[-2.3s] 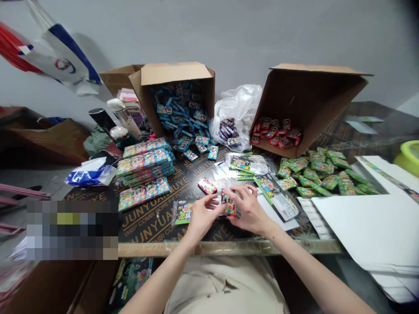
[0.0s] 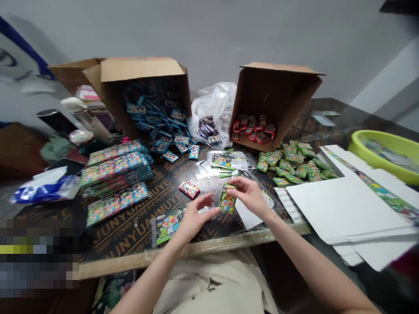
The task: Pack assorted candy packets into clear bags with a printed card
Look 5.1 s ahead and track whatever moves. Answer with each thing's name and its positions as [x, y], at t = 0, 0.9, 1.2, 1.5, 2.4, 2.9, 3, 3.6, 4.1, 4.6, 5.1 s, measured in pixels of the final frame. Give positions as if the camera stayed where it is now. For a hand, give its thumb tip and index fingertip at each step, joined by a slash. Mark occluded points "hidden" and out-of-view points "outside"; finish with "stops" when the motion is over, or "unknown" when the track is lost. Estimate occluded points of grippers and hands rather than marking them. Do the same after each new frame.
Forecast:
clear bag with printed card: [180, 223] [176, 226] [185, 217] [185, 209] [205, 214] stops
green candy packet: [228, 199] [206, 215] [214, 202] [208, 196] hidden hidden hidden hidden hidden hidden hidden
clear bag with printed card: [265, 197] [265, 197] [265, 197] [265, 197] [265, 197] [265, 197] [265, 197] [249, 190] [238, 199] [231, 201] [231, 201]
left hand: [218, 210]/[214, 196] [199, 209]/[202, 211] [194, 231]/[192, 198] [195, 223]/[189, 191] [195, 193]/[195, 186] [204, 190]/[201, 190] [203, 191]/[202, 194] [203, 198]/[215, 194] [202, 197]/[214, 192] [202, 196]/[214, 191] [202, 197]/[207, 196]
right hand: [229, 190]/[228, 184] [212, 225]/[206, 197] [216, 213]/[212, 192] [213, 212]/[215, 179] [208, 189]/[209, 177] [210, 188]/[210, 188] [211, 189]/[210, 189] [242, 190]/[248, 172] [242, 182]/[240, 174] [248, 183]/[247, 181] [249, 178]/[249, 180]

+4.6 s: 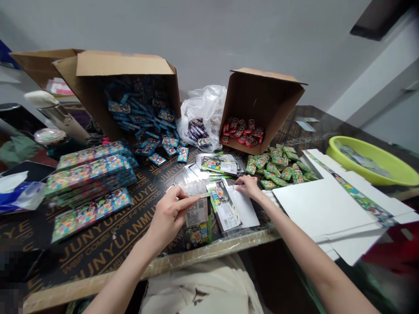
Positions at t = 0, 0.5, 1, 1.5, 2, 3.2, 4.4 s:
clear bag with printed card: [198, 222] [185, 227] [178, 239] [191, 224] [173, 229] [162, 245] [163, 237]
left hand: [190, 203]/[202, 198] [190, 204]/[195, 203] [192, 209]/[195, 208] [187, 206]/[193, 195] [177, 225]/[176, 209] [178, 205]/[178, 204] [178, 212]/[187, 207]
right hand: [237, 187]/[236, 185] [239, 183]/[239, 184] [191, 200]/[197, 202] [213, 174]/[211, 167] [244, 186]/[243, 186] [193, 200]/[193, 183] [199, 206]/[197, 198]

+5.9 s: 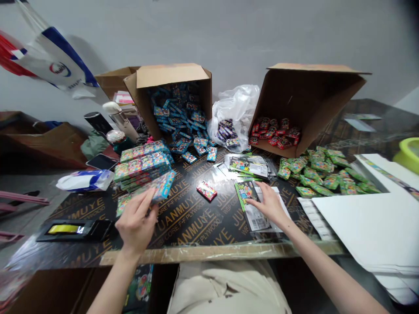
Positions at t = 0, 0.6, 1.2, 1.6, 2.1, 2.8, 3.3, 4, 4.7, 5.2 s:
clear bag with printed card: [149, 194] [141, 195] stops
clear bag with printed card: hidden [248, 165] [245, 164] [212, 214] [214, 230] [221, 234] [221, 207] [225, 220] [225, 225] [203, 214]
clear bag with printed card: [252, 206] [267, 207] [263, 204] stops
left hand: [155, 205]/[155, 191] [162, 202]/[155, 190] [207, 211]/[207, 198] [214, 201]/[225, 196] [230, 234]/[233, 207] [217, 215]/[216, 231] [219, 217]/[222, 208] [214, 207]/[221, 197] [219, 214]/[222, 214] [184, 195]/[183, 194]
right hand: [248, 198]/[254, 182] [267, 213]/[260, 194] [254, 170]/[249, 170] [222, 212]/[215, 198] [229, 229]/[226, 210] [225, 202]/[222, 201] [229, 203]/[226, 190] [235, 200]/[233, 196] [235, 209]/[229, 208] [227, 172]/[229, 155]

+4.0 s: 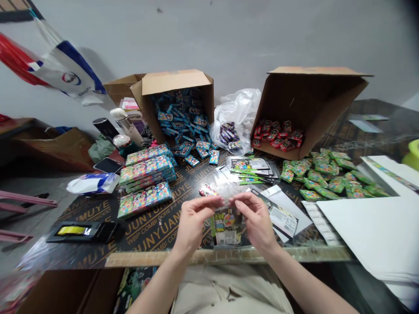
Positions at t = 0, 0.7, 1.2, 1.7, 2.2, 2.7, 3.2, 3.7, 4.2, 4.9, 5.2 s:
clear bag with printed card: [227, 222] [227, 228] [205, 217] [197, 224] [192, 217] [197, 213] [202, 221] [198, 217] [201, 222] [199, 223] [200, 226]
blue candy packet: [214, 157] [214, 157] [214, 157] [211, 156] [223, 206] hidden hidden hidden hidden hidden hidden
purple candy packet: hidden hidden [232, 144] [232, 144] [232, 144] [232, 144] [231, 143] [212, 203] [233, 210] hidden hidden
left hand: [216, 210]/[223, 200] [221, 216]/[224, 217] [187, 198]/[186, 197] [203, 244]/[209, 211] [208, 225]/[202, 190] [211, 222]/[202, 188] [217, 239]/[218, 205] [212, 195]/[215, 199] [209, 240]/[210, 206] [206, 239]/[204, 204] [204, 243]/[210, 213]
right hand: [237, 203]/[234, 199] [236, 212]/[231, 211] [229, 174]/[231, 157] [213, 164]/[212, 148] [231, 219]/[224, 191] [224, 211]/[218, 189] [234, 144]/[231, 134] [219, 220]/[219, 184] [233, 225]/[230, 196] [226, 201]/[222, 184] [216, 201]/[200, 184]

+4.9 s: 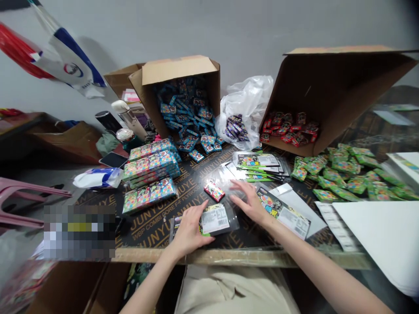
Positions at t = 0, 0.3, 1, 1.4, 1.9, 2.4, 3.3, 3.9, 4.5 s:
clear bag with printed card: [204, 222] [205, 226] [210, 210] [208, 213] [207, 216] [209, 214] [233, 217] [237, 223] [240, 225]
red candy packet: [214, 190] [213, 191] [236, 202] hidden hidden hidden hidden hidden hidden
left hand: [212, 239]/[209, 202] [209, 242]/[215, 212] [216, 222]/[215, 197] [217, 221]/[215, 200] [237, 201]/[244, 209] [225, 229]/[218, 197] [218, 193]/[225, 194] [230, 197]/[229, 199] [233, 205]/[234, 207]
right hand: [233, 200]/[229, 182] [222, 199]/[206, 181] [238, 221]/[239, 185] [304, 189]/[304, 179] [266, 222]/[251, 211] [242, 224]/[240, 193] [238, 183]/[244, 172] [245, 194]/[243, 191] [265, 190]/[252, 188]

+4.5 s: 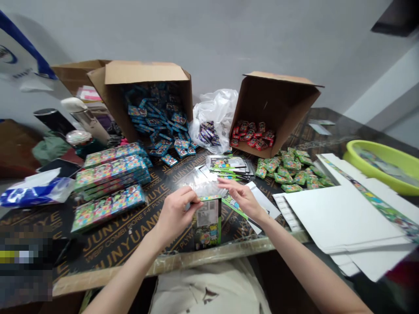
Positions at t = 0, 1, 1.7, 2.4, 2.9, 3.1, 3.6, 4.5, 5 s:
clear bag with printed card: [208, 222] [207, 222] [205, 225] [186, 216] [177, 221] [173, 227] [196, 213] [203, 226] [205, 227]
left hand: [202, 203]/[204, 206] [203, 202]/[203, 206] [207, 205]/[201, 211] [182, 216]/[184, 197] [198, 237]/[198, 220] [194, 240]/[199, 218] [192, 196]/[194, 192] [200, 205]/[199, 205] [200, 205]/[199, 209]
right hand: [230, 187]/[220, 187] [252, 182]/[253, 185] [204, 199]/[210, 200] [250, 191]/[244, 185] [250, 189]/[245, 189] [248, 189]/[246, 191] [238, 185]/[237, 177] [212, 202]/[216, 185] [218, 205]/[222, 190]

